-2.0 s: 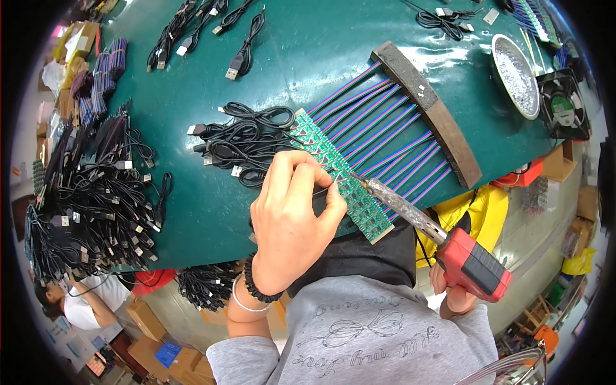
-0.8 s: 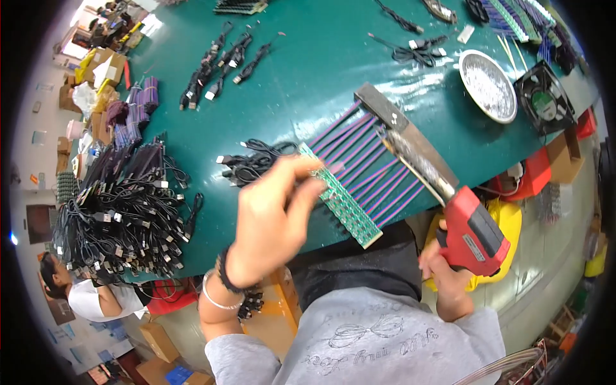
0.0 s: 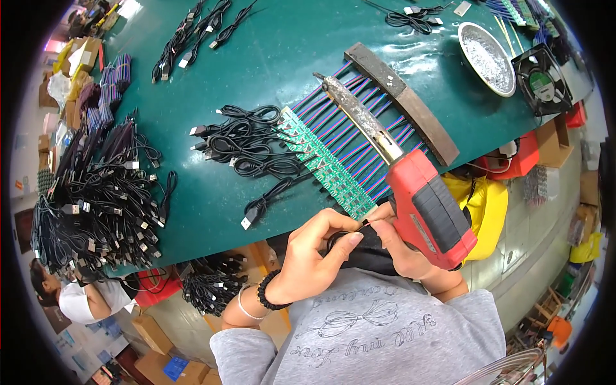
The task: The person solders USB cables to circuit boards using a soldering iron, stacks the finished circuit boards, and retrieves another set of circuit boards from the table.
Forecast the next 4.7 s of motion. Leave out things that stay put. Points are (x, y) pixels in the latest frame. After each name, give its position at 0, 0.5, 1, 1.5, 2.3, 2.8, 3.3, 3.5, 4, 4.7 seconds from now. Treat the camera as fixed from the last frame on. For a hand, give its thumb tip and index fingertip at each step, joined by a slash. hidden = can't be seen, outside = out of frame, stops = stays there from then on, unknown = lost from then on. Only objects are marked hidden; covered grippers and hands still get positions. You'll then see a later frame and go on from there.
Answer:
red soldering gun: (404, 167) (392, 166) (399, 174) (408, 182) (446, 235) (442, 234) (446, 236) (446, 235) (442, 237) (458, 216)
black USB cable: (337, 239) (344, 251) (341, 248) (342, 240) (304, 189) (303, 190) (303, 190) (303, 190) (304, 192) (301, 186)
left hand: (355, 235)/(354, 229) (355, 253)/(361, 250) (350, 242)/(350, 233) (352, 237)/(354, 228) (315, 181)/(310, 177) stops
right hand: (369, 229)/(369, 216) (376, 245)/(378, 191) (373, 238)/(372, 229) (378, 237)/(376, 225) (440, 278)/(441, 276) (434, 271)/(440, 255) (434, 273)/(436, 269) (443, 275)/(442, 276) (437, 277)/(437, 271) (446, 251)/(446, 249)

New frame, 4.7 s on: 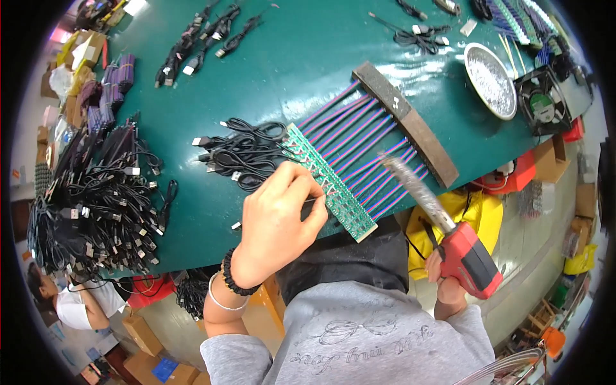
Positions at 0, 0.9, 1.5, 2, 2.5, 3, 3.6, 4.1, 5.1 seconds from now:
red soldering gun: (454, 235) (526, 136) (406, 163) (407, 175) (411, 174) (454, 215) (444, 252) stops
black USB cable: (308, 204) (279, 208) (279, 208) (279, 208) (279, 208) hidden hidden hidden hidden
black USB cable: (238, 37) (266, 34) (346, 243) (333, 254) (306, 248) (288, 213) stops
left hand: (321, 198)/(315, 195) (301, 27)/(298, 30) (370, 240)/(366, 234) (350, 247)/(356, 239) (354, 257)/(362, 251) (321, 205)/(320, 203) (325, 201)/(324, 199) (324, 201)/(322, 203) unknown
right hand: (442, 268)/(441, 266) (506, 192)/(521, 155) (381, 231)/(396, 194) (380, 243)/(383, 208) (374, 244)/(376, 235) (412, 263)/(426, 216) (440, 288)/(442, 300) (438, 291)/(438, 293) (434, 289)/(429, 286)

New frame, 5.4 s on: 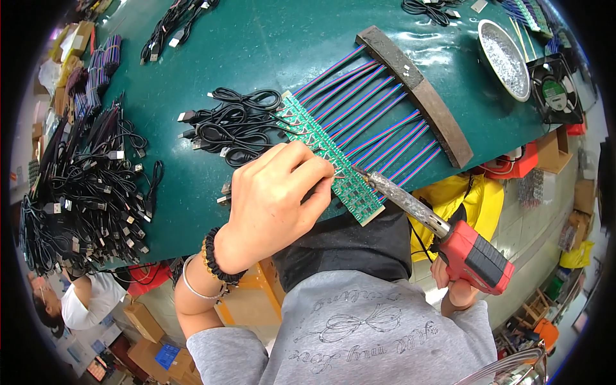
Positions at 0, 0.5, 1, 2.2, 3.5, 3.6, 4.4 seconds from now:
red soldering gun: (452, 236) (447, 241) (445, 241) (464, 198) (420, 164) stops
black USB cable: (189, 23) (189, 23) (189, 23) (190, 25) (335, 261) stops
right hand: (444, 274)/(440, 276) (444, 279)/(442, 280) (441, 275)/(444, 273) (474, 256)/(453, 209) (378, 239)/(379, 223) stops

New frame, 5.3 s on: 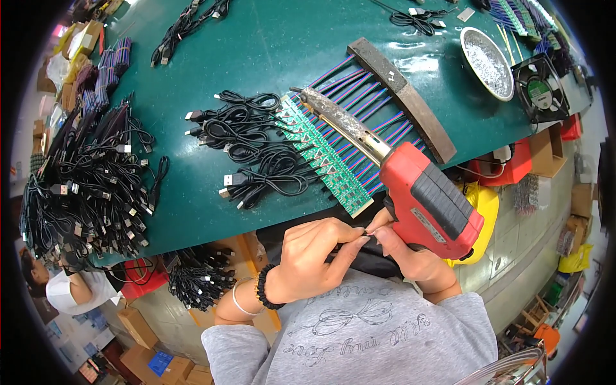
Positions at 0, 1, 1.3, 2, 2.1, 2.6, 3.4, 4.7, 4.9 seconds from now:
red soldering gun: (394, 161) (376, 171) (437, 154) (475, 226) (460, 206) (424, 179) (480, 231) (453, 241) (457, 234)
black USB cable: (332, 250) (299, 237) (313, 245) (296, 206) (313, 220) (309, 243) (285, 192) stops
left hand: (362, 238)/(354, 235) (348, 247)/(356, 235) (358, 243)/(358, 238) (335, 200)/(334, 192) (347, 219)/(348, 210) (361, 245)/(364, 238) (325, 180)/(322, 178) stops
right hand: (374, 236)/(369, 226) (369, 243)/(370, 226) (386, 231)/(406, 179) (442, 271)/(444, 239) (417, 255)/(425, 219) (379, 243)/(376, 234) (474, 284)/(455, 224) (447, 275)/(439, 271) (473, 289)/(438, 244)

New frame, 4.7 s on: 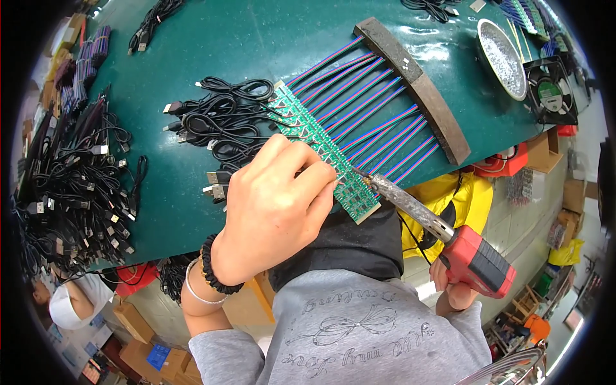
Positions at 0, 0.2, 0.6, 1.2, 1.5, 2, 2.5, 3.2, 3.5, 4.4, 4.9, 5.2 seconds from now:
red soldering gun: (456, 242) (463, 238) (463, 242) (447, 247) (453, 246) (482, 198) (472, 193) (421, 163) (395, 174) (424, 172) (478, 170) (490, 242)
black USB cable: (282, 193) (283, 193) (281, 202) (277, 201) (276, 197) (271, 203) (271, 203) (271, 203) (271, 203) (271, 203) (271, 203) hidden
black USB cable: hidden hidden hidden hidden hidden (133, 20) (130, 21) (333, 266) (339, 259) (338, 269) (322, 249) (297, 205)
left hand: (324, 179)/(324, 178) (325, 180)/(324, 178) (330, 185)/(327, 184) (330, 187)/(328, 183) (329, 184)/(327, 180) (223, 57)/(206, 41) outside/(126, 6) (351, 235)/(342, 243) (361, 245)/(355, 253) (369, 256)/(361, 252) (351, 227)/(353, 223) (333, 192)/(330, 191)
right hand: (450, 276)/(441, 272) (478, 296)/(442, 245) (476, 301)/(438, 276) (438, 280)/(437, 275) (442, 281)/(440, 276) (490, 266)/(458, 213) (482, 255)/(451, 209) (384, 238)/(392, 222) (370, 251)/(387, 207) (380, 252)/(378, 239) (405, 227)/(428, 182) (486, 295)/(462, 234)

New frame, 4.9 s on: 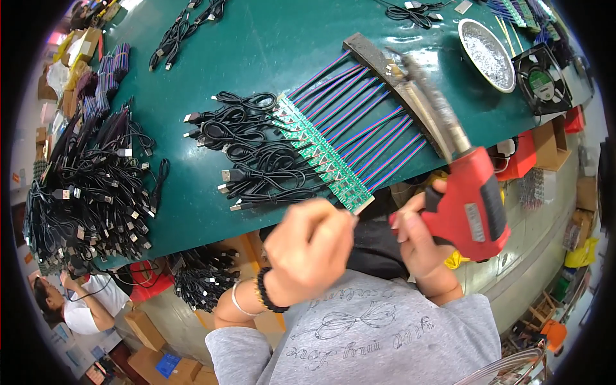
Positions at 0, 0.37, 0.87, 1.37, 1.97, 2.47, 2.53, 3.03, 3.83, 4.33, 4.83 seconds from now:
red soldering gun: (467, 162) (489, 233) (456, 243) (459, 247) (467, 235) (450, 254) (451, 254) (445, 253) (453, 249) (474, 207) (467, 193)
black USB cable: (318, 236) (296, 199) (293, 201) (294, 202) (298, 199) (304, 197) (304, 197) (303, 197) (304, 197) (296, 213) (296, 213)
black USB cable: (179, 42) (179, 42) (179, 42) (179, 42) (179, 42) (179, 42) (179, 42) (179, 42) (179, 42) (179, 42) (226, 33)
left hand: (347, 220)/(346, 214) (330, 190)/(326, 188) (328, 190)/(325, 186) (328, 189)/(324, 186) (323, 182)/(328, 177) (325, 186)/(323, 183) (327, 187)/(325, 184) (328, 188)/(325, 187) (327, 188)/(328, 183) (230, 87)/(219, 73) (210, 80)/(206, 76)
right hand: (400, 221)/(419, 178) (488, 286)/(461, 228) (447, 282)/(446, 268) (448, 276)/(444, 281) (482, 286)/(449, 234) (449, 288)/(443, 283) (449, 289)/(441, 281) (450, 276)/(444, 273) (452, 276)/(445, 273) (483, 265)/(453, 220) (462, 242)/(448, 204)

